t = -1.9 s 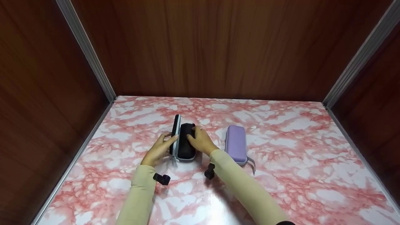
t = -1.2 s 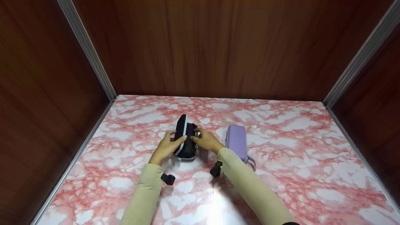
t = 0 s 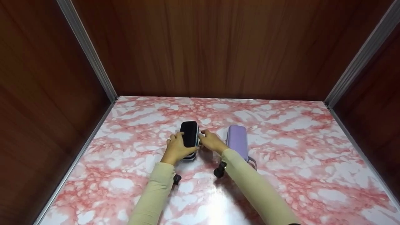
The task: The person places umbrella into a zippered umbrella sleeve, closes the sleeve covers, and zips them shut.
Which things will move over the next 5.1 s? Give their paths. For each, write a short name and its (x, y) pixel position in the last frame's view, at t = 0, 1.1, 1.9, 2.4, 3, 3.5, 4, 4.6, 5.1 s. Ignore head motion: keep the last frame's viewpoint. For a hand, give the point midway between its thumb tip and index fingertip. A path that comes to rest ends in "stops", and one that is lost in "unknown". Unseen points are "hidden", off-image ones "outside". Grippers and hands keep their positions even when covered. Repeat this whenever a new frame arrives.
black umbrella case with light blue zipper: (189, 140) (188, 142) (191, 138) (197, 135) (202, 141) (205, 145) (202, 140) (207, 137) (210, 136)
left hand: (194, 138) (187, 133) (191, 131) (188, 130) (193, 132) (203, 139) (198, 134) (202, 132) (207, 131)
right hand: (202, 131) (200, 135) (199, 131) (205, 130) (209, 133) (208, 134) (212, 130) (216, 137) (219, 136)

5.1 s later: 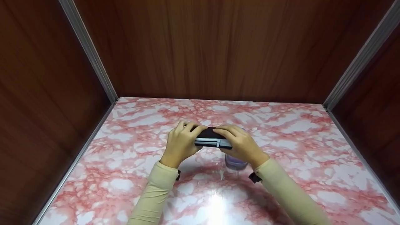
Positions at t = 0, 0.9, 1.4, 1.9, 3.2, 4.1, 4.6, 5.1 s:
black umbrella case with light blue zipper: (211, 137) (213, 132) (211, 132) (211, 132) (213, 130) (216, 129) stops
left hand: (208, 132) (218, 138) (220, 137) (219, 136) (211, 134) (206, 133) (205, 133) (200, 129)
right hand: (220, 137) (221, 131) (220, 132) (220, 132) (223, 131) (226, 131) (227, 131) (229, 129)

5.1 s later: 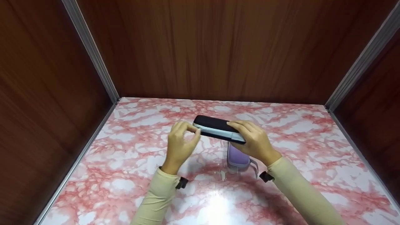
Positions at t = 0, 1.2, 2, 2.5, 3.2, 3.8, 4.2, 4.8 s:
left hand: (202, 129) (196, 126) (194, 125) (195, 129) (212, 132) (220, 132) (222, 130) (228, 135)

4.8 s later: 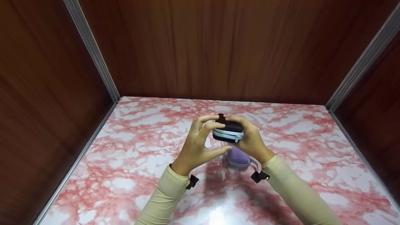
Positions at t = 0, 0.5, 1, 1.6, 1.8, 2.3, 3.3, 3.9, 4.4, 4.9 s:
black umbrella case with light blue zipper: (227, 129) (228, 126) (229, 125) (230, 124) (232, 124) stops
left hand: (229, 135) (240, 138) (236, 137) (232, 133) (230, 132) (226, 130) (220, 129) (218, 127) stops

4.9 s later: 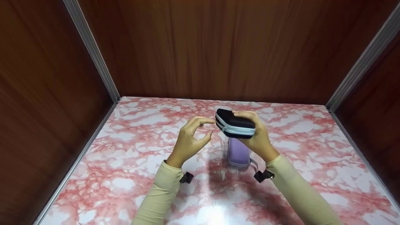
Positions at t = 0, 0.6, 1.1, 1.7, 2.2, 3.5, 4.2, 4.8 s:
black umbrella case with light blue zipper: (234, 124) (232, 128) (228, 126) (224, 125) (224, 126) (220, 123) stops
left hand: (217, 125) (220, 122) (216, 122) (212, 121) (213, 122) (243, 138) (243, 136) (241, 135)

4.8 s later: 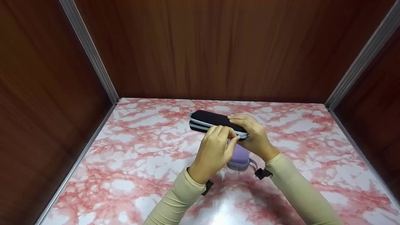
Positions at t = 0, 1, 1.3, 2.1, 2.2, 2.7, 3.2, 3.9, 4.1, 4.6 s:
black umbrella case with light blue zipper: (219, 124) (222, 124) (222, 124) (222, 125) (223, 125) (224, 124) (227, 123) stops
left hand: (239, 135) (226, 127) (223, 127) (216, 126) (214, 124) (206, 121) (200, 117) (194, 119) (192, 119) (191, 117)
right hand: (233, 126) (236, 125) (236, 125) (237, 126) (237, 126) (238, 125) (241, 124) (242, 120) stops

